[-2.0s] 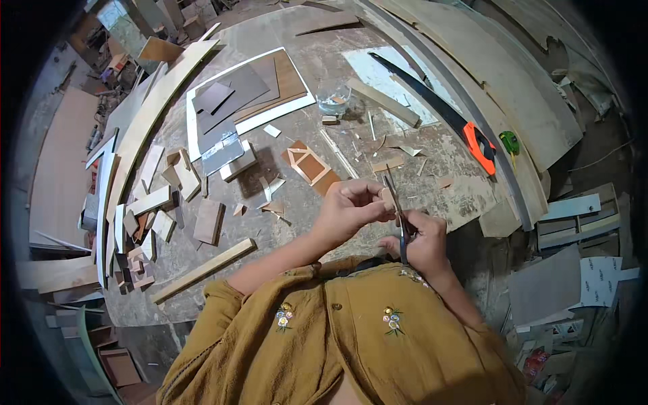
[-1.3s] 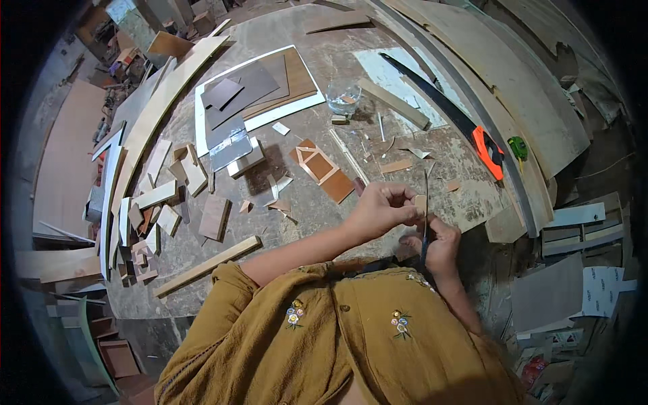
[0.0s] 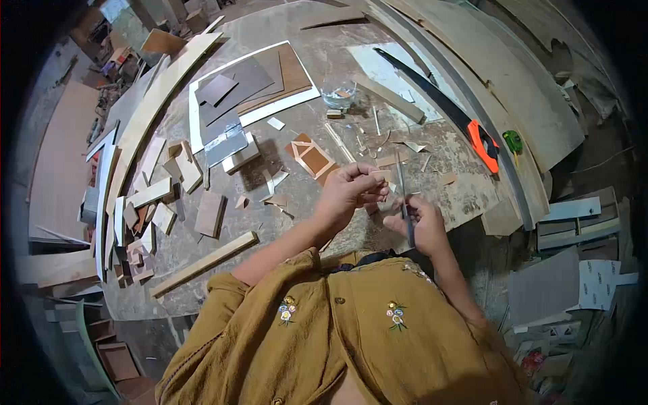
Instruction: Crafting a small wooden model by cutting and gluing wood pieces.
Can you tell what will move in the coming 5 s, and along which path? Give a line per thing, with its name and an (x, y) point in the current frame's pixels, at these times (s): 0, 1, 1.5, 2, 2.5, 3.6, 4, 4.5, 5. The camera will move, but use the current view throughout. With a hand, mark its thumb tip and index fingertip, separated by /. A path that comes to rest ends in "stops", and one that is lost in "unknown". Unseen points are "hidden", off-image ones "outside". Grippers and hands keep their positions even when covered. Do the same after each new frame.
dark-handled metal scissors: (405, 202) (401, 208) (407, 210) (408, 216) (409, 216) (405, 211) (408, 211) (426, 203) (419, 188)
small thin wood veneer piece: (386, 183) (390, 188) (397, 191) (401, 198) (403, 198) (394, 195) (397, 196) (401, 188) (375, 180)
left hand: (377, 176)/(377, 175) (388, 186)/(387, 185) (396, 192)/(395, 194) (401, 197)/(401, 197) (401, 199)/(399, 199) (395, 199)/(393, 203) (401, 203)/(400, 203) (394, 184)/(397, 186) (370, 179)/(376, 166)
right hand: (385, 221)/(395, 210) (379, 230)/(391, 216) (379, 233)/(400, 205) (383, 237)/(400, 217) (386, 236)/(405, 225) (387, 235)/(412, 227) (386, 239)/(408, 215) (402, 216)/(414, 207) (434, 187)/(435, 184)

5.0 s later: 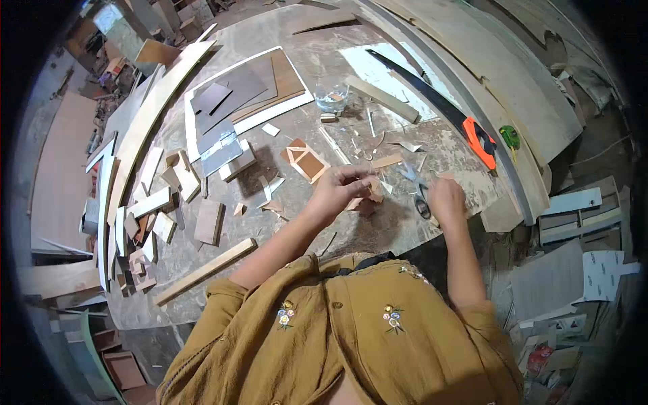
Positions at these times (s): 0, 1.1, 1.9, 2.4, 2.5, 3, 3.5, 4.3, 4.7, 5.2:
dark-handled metal scissors: (417, 188) (388, 186) stops
small thin wood veneer piece: (373, 182) (321, 169) stops
left hand: (367, 182)/(372, 168) (301, 193)/(297, 179) (309, 198)/(308, 178) stops
right hand: (432, 187)/(434, 184) (328, 169)/(333, 169) (329, 170)/(335, 169) (323, 170)/(327, 168) (323, 171)/(327, 168) (324, 167)/(327, 164) (322, 173)/(326, 169) (316, 174)/(306, 166) (321, 168)/(318, 159) (320, 172)/(317, 162)

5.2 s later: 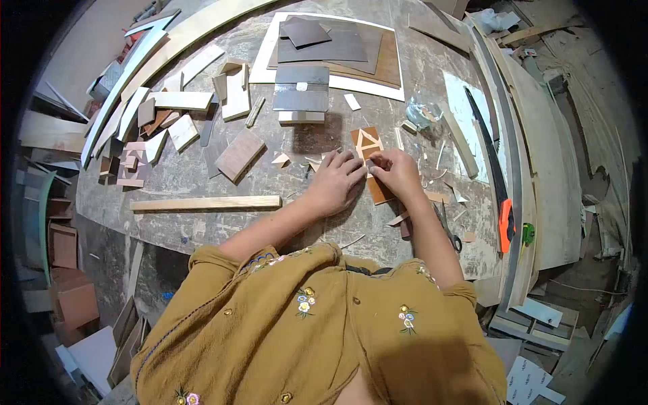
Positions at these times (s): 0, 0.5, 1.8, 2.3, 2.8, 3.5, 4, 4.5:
left hand: (355, 187)/(365, 167) (356, 188)/(366, 165) (355, 187)/(364, 165) (357, 187)/(367, 166) (356, 187)/(366, 167) (358, 185)/(366, 165) (358, 184)/(367, 165) (346, 180)/(352, 163)
right hand: (373, 169)/(375, 157) (373, 171)/(382, 167) (374, 173)/(374, 160) (376, 173)/(376, 160) (375, 169)/(375, 158) (374, 171)/(387, 167) (389, 168)/(389, 161) (369, 173)/(379, 167)

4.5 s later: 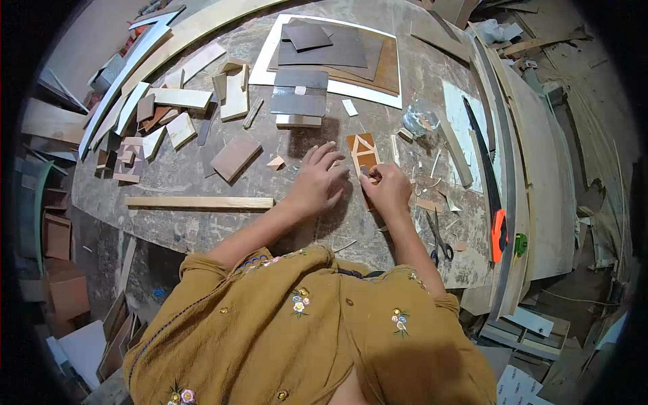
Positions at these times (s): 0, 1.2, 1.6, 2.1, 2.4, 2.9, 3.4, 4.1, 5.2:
dark-handled metal scissors: (437, 238) (437, 238) (437, 238) (443, 243) (441, 243) (439, 243) (438, 248) (411, 248) (446, 265)
small thin wood veneer piece: (364, 172) (370, 187) (368, 191) (370, 195) (367, 193) (369, 184) (377, 190) (396, 225) (435, 245)
left hand: (340, 185)/(347, 169) (363, 191)/(366, 188) (363, 188)/(364, 191) (363, 191)/(366, 190) (360, 188)/(361, 186) (360, 183)/(363, 180) (370, 191)/(369, 191) (393, 224)/(393, 224) (427, 251)/(428, 247)
right hand: (364, 179)/(374, 173) (389, 184)/(393, 182) (417, 254)/(435, 237) (439, 263)/(446, 246) (443, 263)/(449, 246) (435, 263)/(443, 245) (430, 254)/(438, 233) (374, 271)/(399, 239) (403, 273)/(425, 266)

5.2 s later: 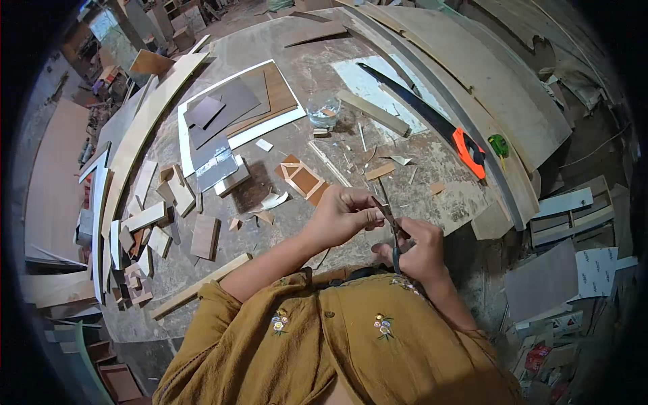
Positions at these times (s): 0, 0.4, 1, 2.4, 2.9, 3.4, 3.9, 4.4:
dark-handled metal scissors: (392, 222) (398, 224) (403, 228) (405, 225) (420, 207) (408, 202) (396, 218) (413, 179)
small thin wood veneer piece: (379, 210) (386, 216) (390, 217) (391, 219) (384, 198) (361, 187) (367, 191) (368, 198)
left hand: (381, 218)/(383, 214) (382, 223)/(387, 221) (386, 226)/(390, 222) (389, 226)/(391, 223) (378, 199)/(383, 199) (362, 193)/(365, 189) (360, 190)/(366, 189) (369, 209)/(370, 192)
right hand: (378, 249)/(396, 231) (375, 256)/(398, 227) (377, 260)/(398, 227) (379, 253)/(398, 226) (398, 226)/(419, 214) (393, 215)/(403, 197) (377, 231)/(381, 211) (380, 202)/(390, 179)

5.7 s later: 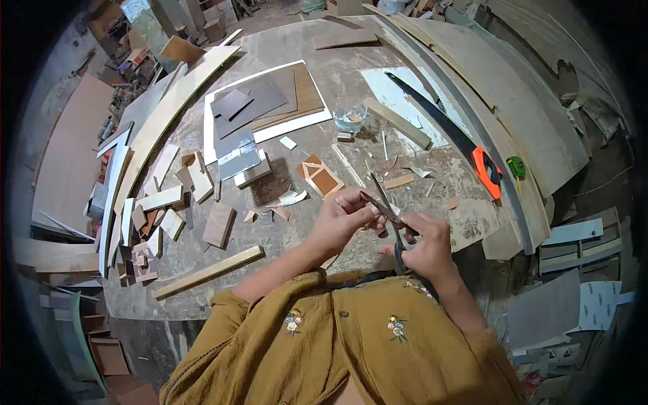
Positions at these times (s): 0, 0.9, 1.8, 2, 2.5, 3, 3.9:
dark-handled metal scissors: (395, 221) (404, 234) (434, 191) (430, 185) hidden hidden hidden
small thin wood veneer piece: (375, 211) (387, 213) (365, 197) (359, 190) (337, 185) (315, 172) (319, 178)
left hand: (376, 207)/(381, 204) (388, 215)/(389, 215) (354, 190)/(366, 190) (356, 192)/(361, 186) (335, 190)/(336, 179) (311, 177)/(310, 163) (316, 183)/(316, 170)
right hand: (383, 251)/(396, 222) (389, 253)/(407, 242) (436, 206)/(447, 189) (436, 198)/(441, 194) (392, 136)/(387, 129) (357, 122)/(358, 117) (352, 127)/(352, 119)

